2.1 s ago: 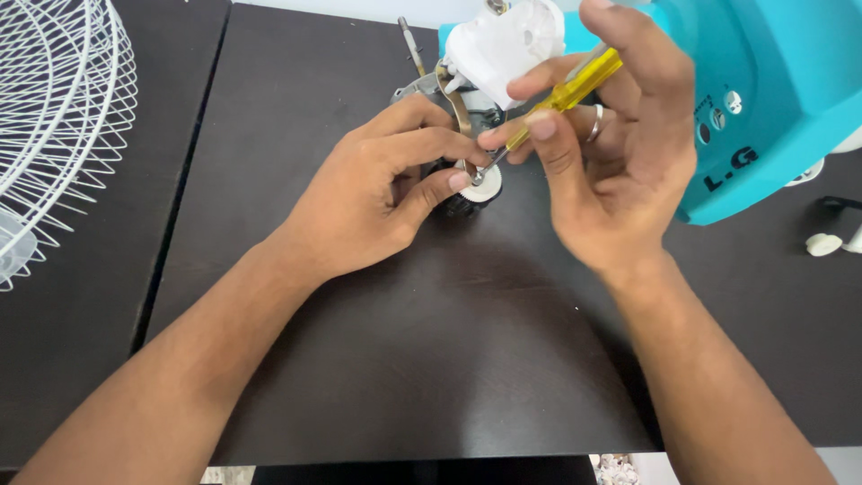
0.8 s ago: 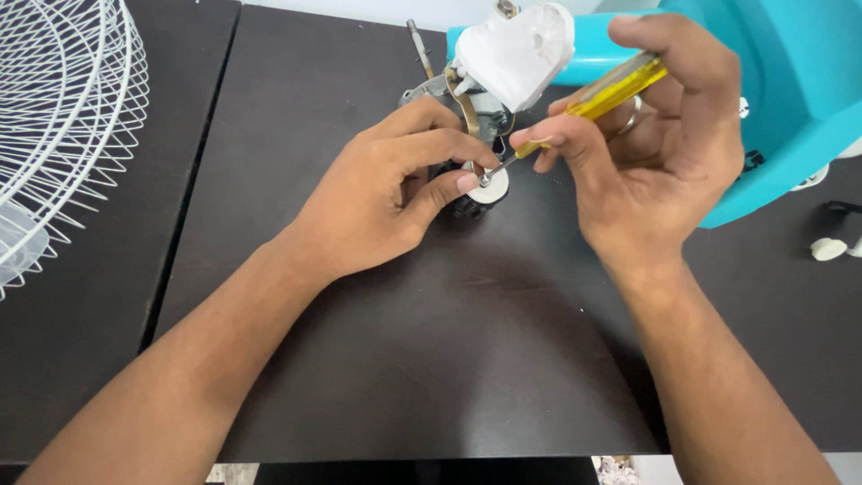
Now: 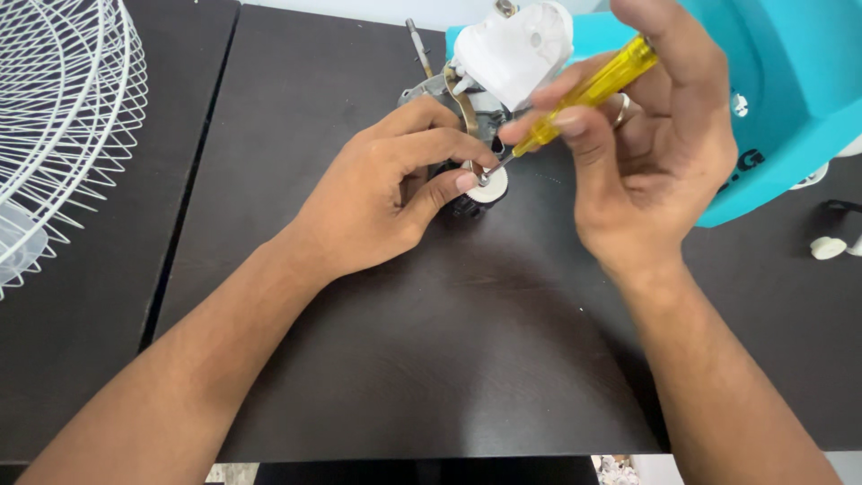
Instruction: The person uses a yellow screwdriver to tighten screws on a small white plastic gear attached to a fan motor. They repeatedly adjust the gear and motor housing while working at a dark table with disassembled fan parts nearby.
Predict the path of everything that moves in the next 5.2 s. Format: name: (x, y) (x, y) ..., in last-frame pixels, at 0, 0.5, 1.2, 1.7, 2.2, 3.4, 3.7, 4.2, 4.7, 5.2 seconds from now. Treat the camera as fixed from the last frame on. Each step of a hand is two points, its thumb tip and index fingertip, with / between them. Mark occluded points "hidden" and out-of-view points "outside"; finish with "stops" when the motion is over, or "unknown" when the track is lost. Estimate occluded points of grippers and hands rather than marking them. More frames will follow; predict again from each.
yellow screwdriver: (585, 97) (579, 105) (574, 107) (579, 101) (577, 109) (574, 111) (575, 111) (564, 117) (578, 111) (636, 66)
right hand: (563, 107)/(635, 18) (550, 112)/(626, 10) (530, 112)/(626, 15) (539, 108)/(644, 20) (529, 118)/(607, 27) (557, 119)/(605, 54) (542, 109)/(594, 51) (538, 113)/(585, 65) (536, 101)/(598, 72) (636, 80)/outside

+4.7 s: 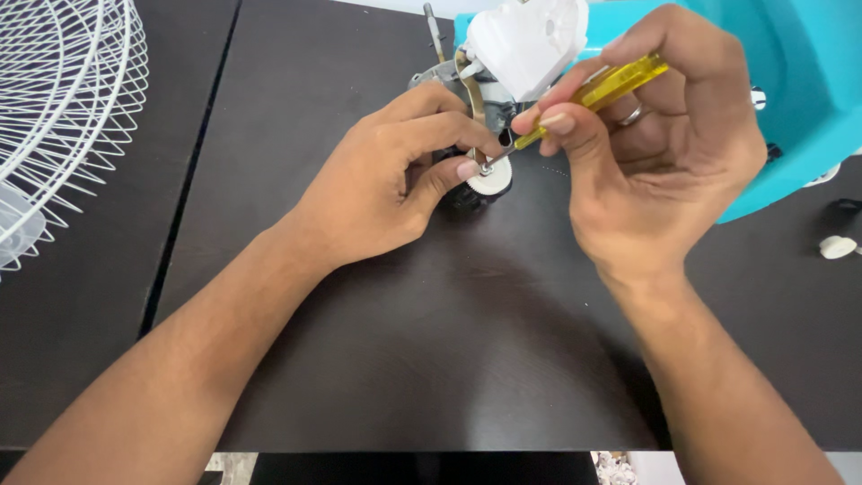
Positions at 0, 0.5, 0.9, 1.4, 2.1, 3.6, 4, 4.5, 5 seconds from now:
yellow screwdriver: (590, 101) (649, 58) (629, 74) (615, 90) (615, 87) (575, 101) (551, 112) (566, 117) (561, 122)
fan motor assembly: (473, 110) (470, 106) (472, 102) (472, 104) (472, 104) (468, 111) (464, 127) (465, 129) (459, 127)
small white plastic gear: (490, 174) (491, 163) (491, 152) (491, 153) (490, 152) (487, 170) (485, 185) (487, 185) (484, 177)
left hand: (474, 168)/(494, 152) (474, 159)/(495, 141) (479, 173)/(491, 140) (486, 182)/(483, 117) (490, 184)/(492, 108) (490, 205)/(486, 147) (483, 218)/(481, 176) (486, 220)/(485, 176) (485, 210)/(469, 171)
right hand: (547, 90)/(613, 60) (650, 72)/outside (600, 95)/(700, 19) (582, 94)/(679, 42) (598, 88)/(693, 39) (556, 89)/(599, 22) (518, 112)/(567, 45) (534, 106)/(590, 43) (533, 119)/(586, 76)

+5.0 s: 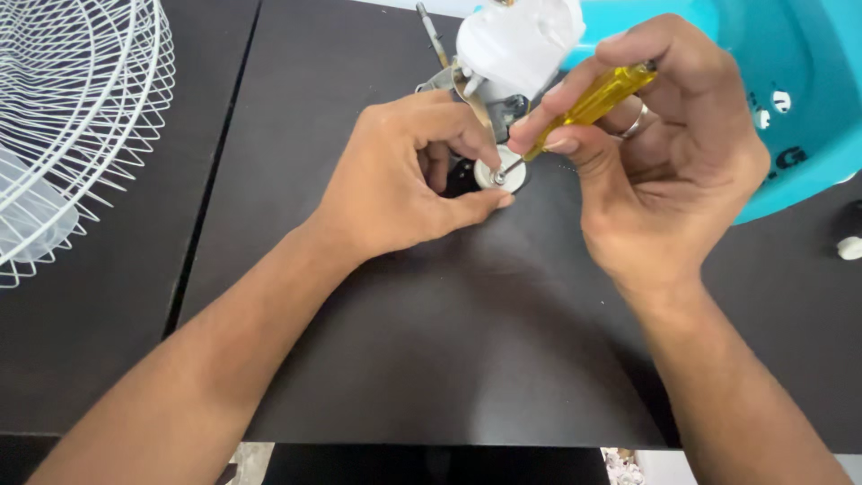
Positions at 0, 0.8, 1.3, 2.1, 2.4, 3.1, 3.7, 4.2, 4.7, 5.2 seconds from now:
yellow screwdriver: (582, 113) (614, 100) (662, 86) (567, 149) (597, 129) (570, 146) (588, 140) (593, 135) stops
fan motor assembly: (474, 119) (485, 102) (484, 82) (483, 103) (486, 101) (485, 102) (486, 101) stops
small white plastic gear: (500, 170) (511, 150) (508, 129) (488, 154) (497, 153) (493, 151) (495, 149) (497, 149) (513, 148) (516, 147)
left hand: (500, 203)/(484, 164) (499, 188)/(502, 145) (508, 154)/(497, 90) (474, 100)/(442, 45) (489, 106)/(435, 22) (489, 119)/(472, 111) (505, 197)/(475, 122) (503, 198)/(454, 148) (487, 162)/(464, 135) (512, 207)/(465, 139)
right hand: (552, 110)/(609, 66) (578, 94)/(665, 39) (628, 50)/(640, 60) (518, 142)/(522, 151) (531, 124)/(534, 135) (491, 180)/(513, 141) (522, 165)/(522, 126) (528, 142)/(530, 131) (533, 129)/(532, 128) (531, 129)/(536, 131)

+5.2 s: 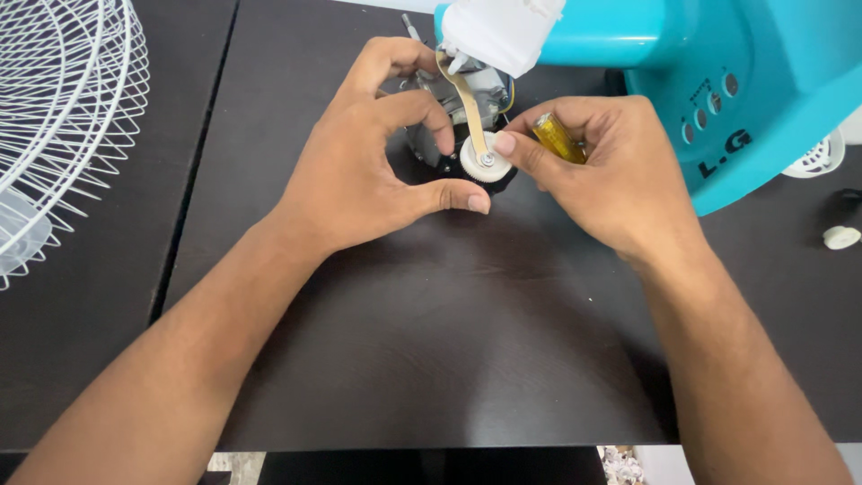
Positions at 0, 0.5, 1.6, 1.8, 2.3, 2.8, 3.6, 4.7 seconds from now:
left hand: (485, 214)/(437, 150) (484, 194)/(445, 146) (481, 186)/(452, 138) (475, 179)/(455, 133) (473, 177)/(455, 136) (470, 176)/(454, 140) (486, 199)/(450, 131) (476, 188)/(446, 133)
right hand: (500, 139)/(505, 141) (497, 144)/(500, 145) (501, 143)/(511, 156) (502, 146)/(522, 171) (505, 149)/(533, 177) (504, 149)/(526, 173) stops

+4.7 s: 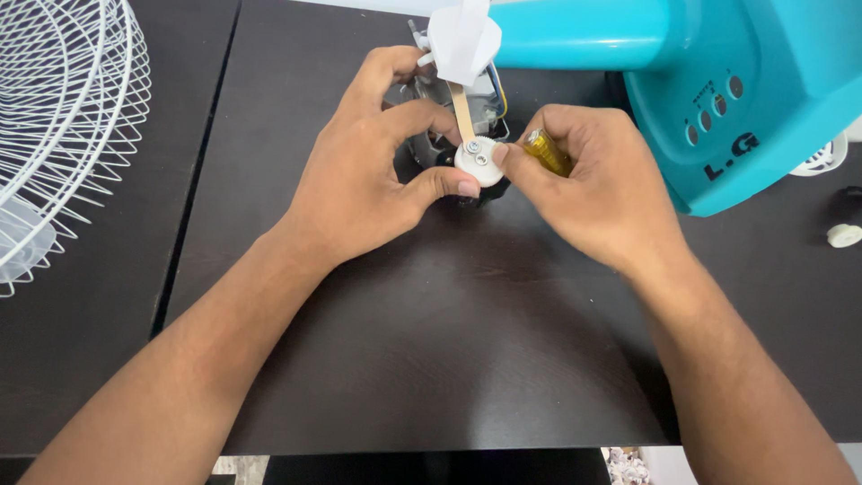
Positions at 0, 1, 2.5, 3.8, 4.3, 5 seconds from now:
yellow screwdriver: (545, 152) (556, 158) (564, 148) (569, 145) (562, 150) (557, 150)
small white plastic gear: (480, 162) (483, 164) (482, 165) (496, 166) (484, 169) (489, 169)
left hand: (478, 194)/(448, 140) (459, 164)/(446, 143) (486, 204)/(446, 151) (478, 186)/(453, 155) (492, 211)/(449, 160) (487, 202)/(451, 157)
right hand: (498, 151)/(528, 180) (505, 163)/(533, 182) (527, 155)/(512, 159) (528, 149)/(516, 150) (527, 156)/(512, 158) (524, 157)/(504, 145)

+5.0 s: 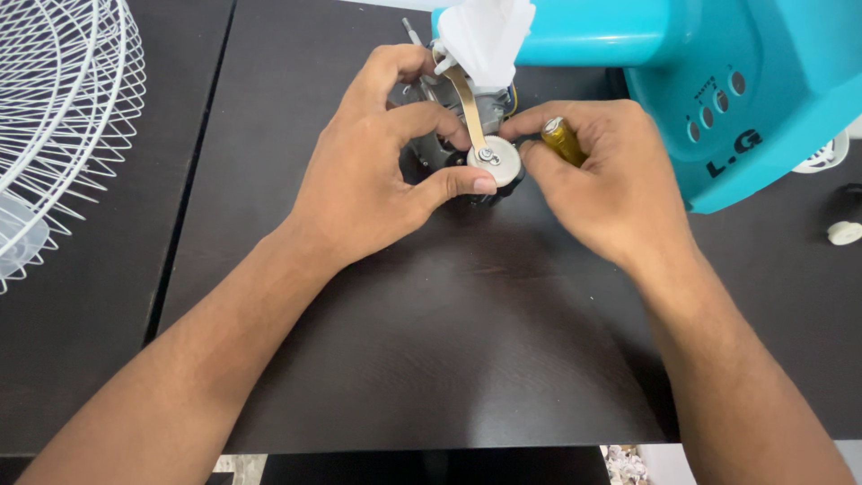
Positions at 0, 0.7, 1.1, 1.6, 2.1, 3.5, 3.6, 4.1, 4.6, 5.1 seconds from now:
yellow screwdriver: (563, 141) (571, 134) (651, 61) (613, 72) (600, 75) (538, 105) (532, 108) (537, 106) (558, 87) (595, 62)
fan motor assembly: (461, 115) (461, 113) (459, 114) (460, 115) (460, 117) (456, 127) (456, 127) (451, 130) (452, 130) (462, 119)
small white plastic gear: (493, 162) (496, 160) (496, 161) (498, 160) (498, 161) (498, 179) (496, 181) (488, 183) (486, 185) (488, 175)
left hand: (491, 196)/(455, 148) (486, 186)/(456, 146) (488, 191)/(454, 149) (490, 193)/(452, 152) (489, 192)/(455, 153) (485, 165)/(456, 152) (485, 160)/(456, 149) (488, 156)/(453, 146) (485, 157)/(457, 142) (480, 147)/(451, 136)
right hand: (529, 149)/(509, 137) (530, 140)/(515, 129) (632, 38)/(647, 48) (566, 61)/(632, 30) (561, 77)/(624, 35) (495, 118)/(544, 46) (500, 126)/(546, 59) (490, 111)/(549, 57) (509, 103)/(600, 14) (568, 59)/(591, 52)

